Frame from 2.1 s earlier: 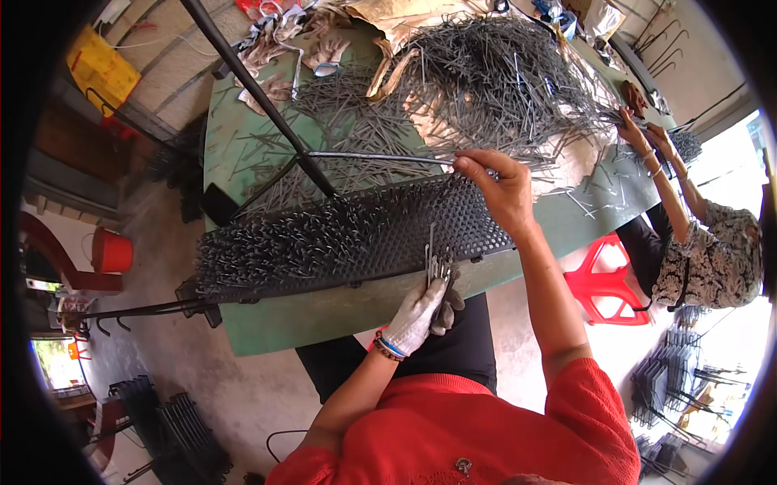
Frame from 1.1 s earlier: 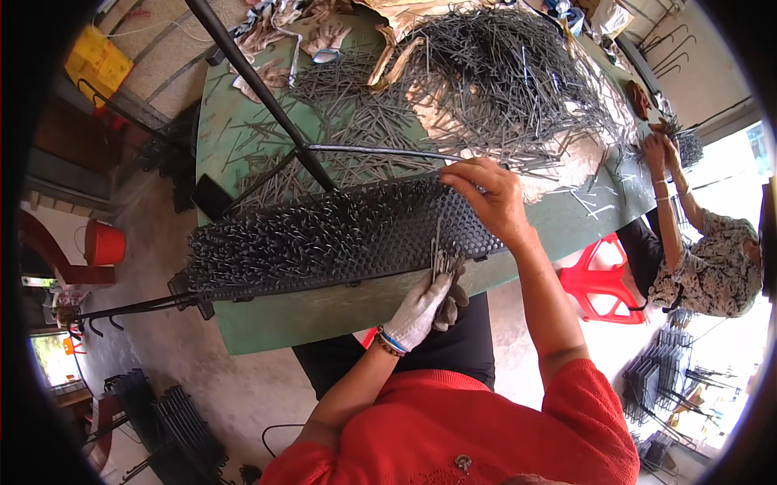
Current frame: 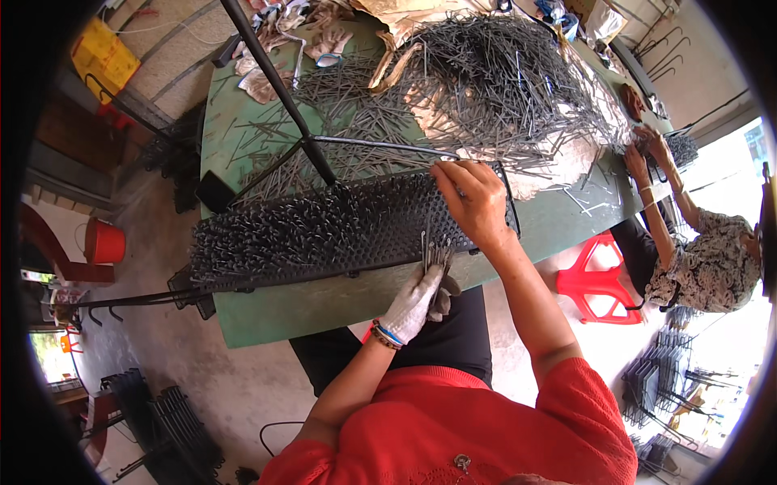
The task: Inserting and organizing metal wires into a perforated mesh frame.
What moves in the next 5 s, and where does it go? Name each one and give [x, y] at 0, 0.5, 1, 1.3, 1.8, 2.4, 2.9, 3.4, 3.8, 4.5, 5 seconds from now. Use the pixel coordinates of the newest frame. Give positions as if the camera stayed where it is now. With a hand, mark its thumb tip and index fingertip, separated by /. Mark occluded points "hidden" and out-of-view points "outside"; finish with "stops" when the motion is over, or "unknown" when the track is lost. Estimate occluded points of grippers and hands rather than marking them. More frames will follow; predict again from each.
left hand: [437, 267]/[450, 273] [434, 267]/[447, 276] [440, 271]/[451, 271] [439, 271]/[451, 273] [446, 274]/[457, 272] [438, 265]/[452, 271] [445, 273]/[456, 274] [447, 275]/[452, 270] [451, 272]/[456, 265] [456, 270]/[461, 266] [456, 268]/[466, 267]
right hand: [440, 175]/[441, 166] [431, 186]/[436, 175] [434, 189]/[432, 177] [430, 198]/[429, 191] [436, 233]/[440, 229] [456, 167]/[467, 142] [449, 173]/[455, 155] [450, 183]/[453, 170] [450, 223]/[450, 223] [492, 167]/[490, 171] [471, 156]/[474, 149]

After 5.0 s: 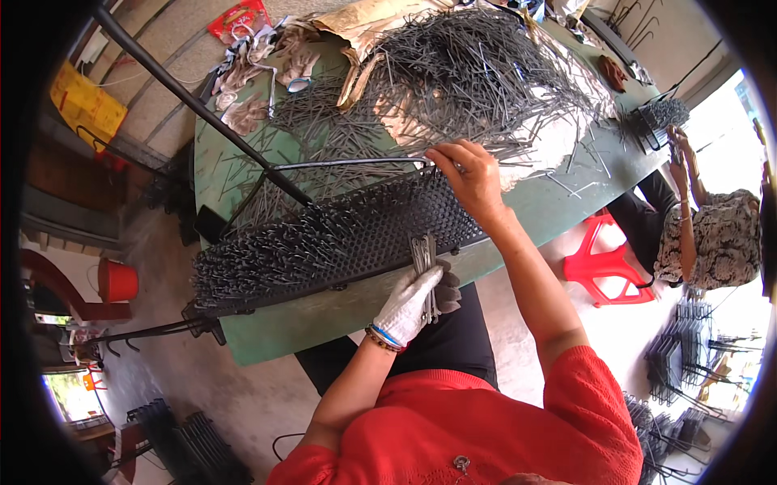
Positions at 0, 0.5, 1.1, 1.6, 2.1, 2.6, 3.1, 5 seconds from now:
bundle of metal wires: [424, 259] [422, 256] [424, 255] [424, 252] [423, 252] [424, 259] [412, 261] [425, 277]
left hand: [436, 271]/[447, 268] [436, 272]/[447, 269] [438, 270]/[446, 264] [437, 271]/[445, 267] [432, 267]/[444, 270] [429, 275]/[439, 283] [423, 276]/[427, 282] [425, 285]/[417, 276]
right hand: [433, 158]/[436, 150] [431, 178]/[437, 168] [451, 206]/[448, 214] [466, 147]/[461, 146] [457, 155]/[455, 151] [450, 153]/[450, 138] [438, 168]/[435, 155] [452, 173]/[456, 173]

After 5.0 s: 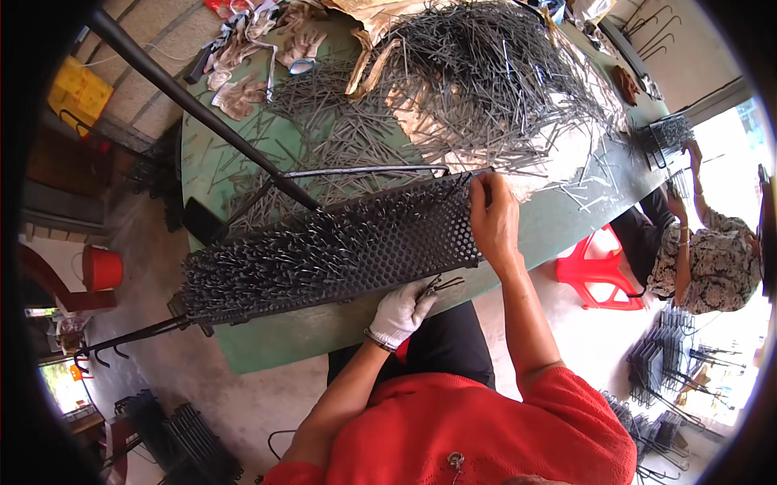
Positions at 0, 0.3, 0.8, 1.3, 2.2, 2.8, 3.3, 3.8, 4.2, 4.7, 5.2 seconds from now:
bundle of metal wires: [435, 287] [435, 287] [436, 285] [436, 286] [423, 284] [437, 270] [438, 272] [438, 272] [441, 270] stops
left hand: [434, 296]/[426, 285] [435, 297]/[425, 285] [435, 297]/[424, 286] [434, 296]/[426, 285] [421, 291]/[417, 281] [453, 282]/[456, 288] [449, 283]/[453, 285] [450, 284]/[455, 284] [456, 286]/[461, 281] stops
right hand: [474, 184]/[478, 183] [496, 170]/[497, 171] [492, 172]/[493, 171] [466, 184]/[469, 177] [444, 289]/[443, 273] [522, 201]/[521, 186] [483, 172]/[484, 160] [469, 184]/[463, 172] [455, 243]/[456, 238] [503, 179]/[504, 165] [476, 166]/[482, 155]

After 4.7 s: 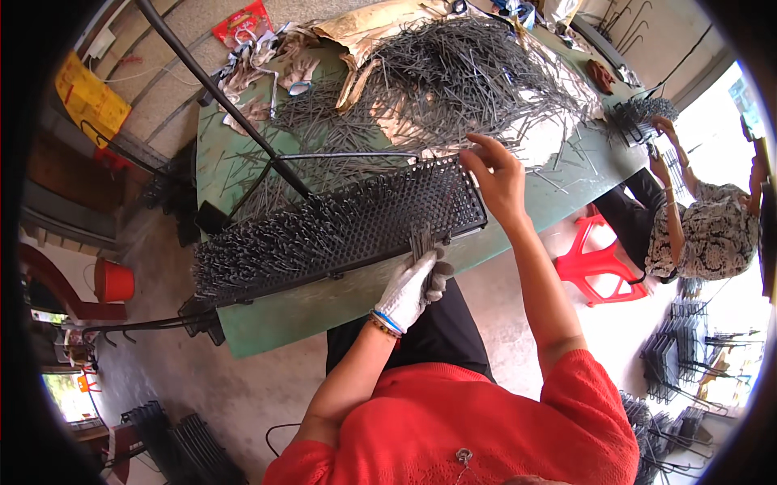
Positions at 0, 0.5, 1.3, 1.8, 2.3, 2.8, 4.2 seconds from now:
bundle of metal wires: [422, 246] [421, 243] [423, 243] [422, 242] [425, 237] [438, 248] [435, 239]
left hand: [430, 255]/[440, 255] [432, 255]/[439, 255] [435, 257]/[441, 257] [435, 254]/[439, 258] [439, 253]/[445, 252] [449, 263]/[457, 263] [445, 255]/[452, 252]
right hand: [461, 156]/[463, 145] [440, 150]/[443, 140] [439, 159]/[441, 150] [446, 163]/[439, 149] [439, 195]/[440, 187] [459, 182]/[453, 183] [448, 203]/[446, 203]

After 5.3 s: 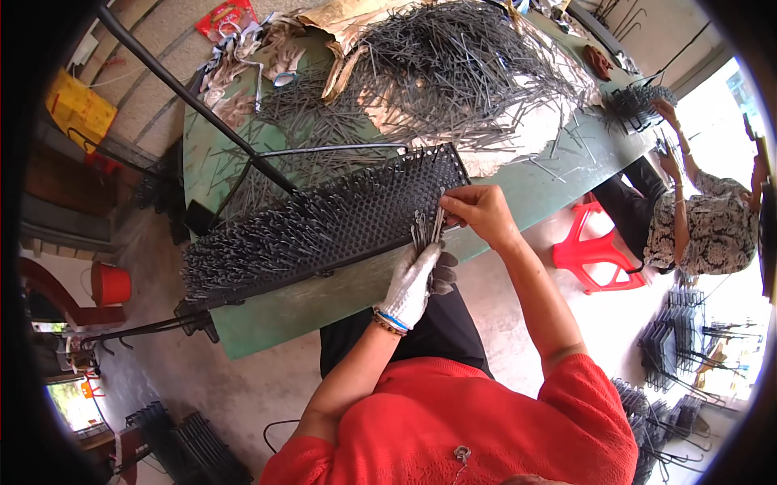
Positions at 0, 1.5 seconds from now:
right hand: [444, 201]/[443, 199] [468, 129]/[466, 121]

